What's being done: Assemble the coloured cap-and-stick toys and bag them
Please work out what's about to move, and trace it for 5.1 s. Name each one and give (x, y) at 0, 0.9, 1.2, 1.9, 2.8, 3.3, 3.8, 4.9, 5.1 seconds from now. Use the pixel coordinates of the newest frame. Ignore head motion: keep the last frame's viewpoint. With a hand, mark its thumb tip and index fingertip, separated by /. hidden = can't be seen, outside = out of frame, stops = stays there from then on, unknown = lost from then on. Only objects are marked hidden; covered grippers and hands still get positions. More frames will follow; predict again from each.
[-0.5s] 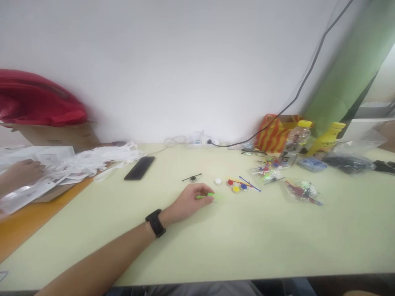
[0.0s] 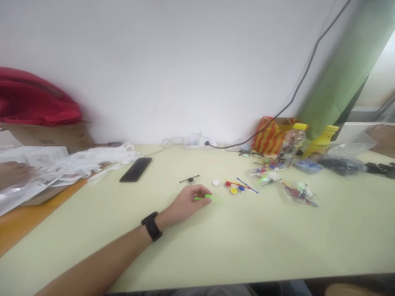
green plastic cap: (208, 197) (205, 194) (205, 194) (209, 192) (213, 199) (210, 192) (212, 196) (205, 186) (188, 172)
green plastic stick: (206, 197) (206, 196) (206, 196) (209, 195) (213, 203) (211, 193) (213, 201) (205, 187) (189, 172)
left hand: (213, 200)/(211, 198) (213, 197)/(208, 196) (212, 195)/(211, 196) (208, 192)/(210, 189) (213, 202)/(213, 197) (210, 193)/(209, 192) (212, 197)/(212, 196) (205, 187)/(204, 185) (191, 173)/(188, 171)

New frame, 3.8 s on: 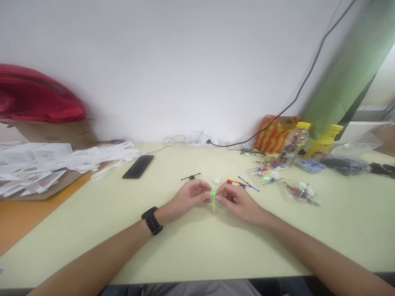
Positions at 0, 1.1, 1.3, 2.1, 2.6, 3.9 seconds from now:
green plastic cap: (213, 193) (206, 183) (189, 169) (182, 169) (195, 177) (189, 185)
green plastic stick: (214, 198) (206, 184) (190, 169) (183, 170) (196, 178) (189, 184)
left hand: (213, 194)/(212, 193) (206, 184)/(205, 183) (192, 171)/(189, 169) (184, 168)/(182, 167) (197, 178)/(194, 178) (194, 186)/(196, 182)
right hand: (216, 198)/(219, 203) (235, 177)/(238, 206) (232, 181)/(229, 206) (231, 184)/(226, 209) (227, 186)/(224, 210) (246, 185)/(242, 188)

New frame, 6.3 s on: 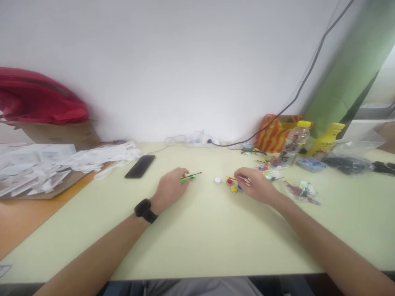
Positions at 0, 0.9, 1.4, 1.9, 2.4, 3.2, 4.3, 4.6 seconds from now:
white plastic cap: (217, 180) (217, 180) (217, 180) (217, 180) (211, 196) (213, 203) (216, 205) (216, 205)
white plastic stick: (244, 178) (230, 182) (228, 181) (228, 181) (219, 194) (212, 202) stops
left hand: (187, 179)/(188, 176) (197, 183)/(200, 179) (206, 198)/(212, 188) (206, 198)/(212, 188) (210, 204)/(215, 191) (216, 208)/(218, 205) stops
right hand: (240, 179)/(237, 182) (232, 183)/(229, 186) (231, 182)/(227, 184) (232, 183)/(228, 186) (229, 195)/(222, 198) (217, 202)/(217, 200) (217, 202)/(217, 193) (218, 202)/(217, 193)

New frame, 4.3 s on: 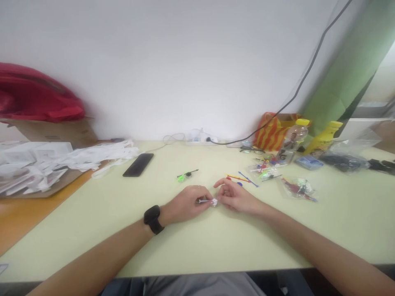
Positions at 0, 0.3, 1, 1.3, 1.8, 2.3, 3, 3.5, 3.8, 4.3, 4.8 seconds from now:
red plastic stick: (238, 178) (238, 178) (238, 178) (238, 178) (238, 178) (238, 178) (238, 178) (237, 170) (237, 175) stops
left hand: (214, 204)/(214, 204) (215, 203)/(217, 204) (217, 204)/(213, 208) (217, 204)/(213, 208) (209, 187)/(210, 186) (205, 184)/(207, 185) (204, 186)/(204, 189) (203, 187)/(204, 190) (204, 187)/(205, 190) (204, 188)/(206, 191) (206, 190)/(207, 191)
right hand: (216, 199)/(216, 191) (217, 200)/(216, 191) (216, 202)/(215, 196) (216, 201)/(215, 196) (221, 186)/(220, 190) (236, 167)/(238, 175) (245, 179)/(243, 182) (241, 174)/(235, 171) (243, 176)/(240, 177) (243, 177)/(240, 178) (242, 180)/(240, 180)

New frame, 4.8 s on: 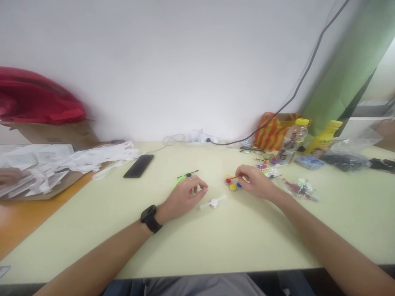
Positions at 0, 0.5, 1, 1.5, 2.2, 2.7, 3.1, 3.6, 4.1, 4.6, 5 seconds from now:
white plastic cap: (214, 202) (214, 202) (214, 202) (214, 202) (210, 203) (199, 190) (190, 180) (190, 180) (190, 180) (190, 180) hidden
white plastic stick: (214, 202) (214, 202) (214, 202) (214, 202) (210, 202) (199, 189) (190, 180) (190, 180) (190, 180) (190, 180) hidden
red plastic cap: (228, 181) (225, 183) (222, 184) (220, 186) (221, 186) (216, 195) (211, 198) (210, 197) (210, 194) (209, 194) (213, 193)
red plastic stick: (236, 178) (234, 179) (231, 181) (230, 183) (230, 183) (225, 190) (219, 194) (211, 197) (210, 195) (213, 194) (215, 196)
left hand: (206, 191)/(207, 192) (215, 218)/(220, 188) (216, 224)/(222, 188) (216, 222)/(223, 193) (209, 209)/(214, 205) (203, 191)/(209, 182) (213, 202)/(214, 200) (216, 200)/(216, 199) (215, 199)/(218, 196) (211, 197)/(213, 196) (214, 196)/(214, 192)
right hand: (242, 180)/(240, 181) (240, 182)/(237, 183) (238, 183)/(235, 185) (235, 185)/(234, 187) (236, 186)/(233, 187) (233, 193)/(228, 194) (226, 192)/(224, 195) (219, 199)/(215, 199) (218, 198)/(217, 201) (218, 195)/(219, 199) (223, 187)/(219, 178)

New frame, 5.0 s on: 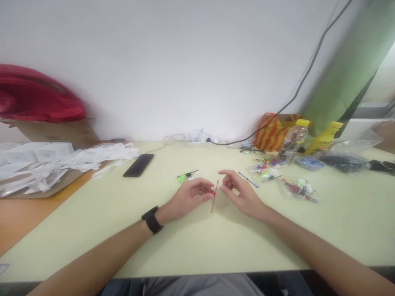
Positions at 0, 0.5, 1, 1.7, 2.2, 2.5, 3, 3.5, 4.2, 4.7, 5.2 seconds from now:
red plastic cap: (213, 193) (210, 187) (213, 192) (211, 187) (213, 191) (213, 192) (208, 185) (205, 184) (203, 188) (201, 190) (194, 181)
red plastic stick: (215, 196) (212, 187) (215, 193) (213, 187) (214, 192) (215, 193) (210, 185) (207, 186) (204, 190) (201, 189) (195, 179)
left hand: (214, 196)/(214, 192) (210, 188)/(210, 186) (213, 196)/(213, 191) (211, 189)/(211, 187) (213, 193)/(213, 191) (213, 194)/(213, 192) (210, 187)/(209, 186) (206, 185)/(204, 184) (204, 193)/(208, 189) (205, 192)/(205, 193) (195, 182)/(197, 183)
right hand: (223, 187)/(219, 178) (226, 185)/(239, 204) (216, 195)/(219, 200) (224, 190)/(239, 203) (216, 196)/(219, 201) (216, 196)/(218, 200) (224, 183)/(238, 202) (234, 169)/(236, 181) (238, 176)/(236, 179) (241, 177)/(238, 178) (239, 176)/(233, 175)

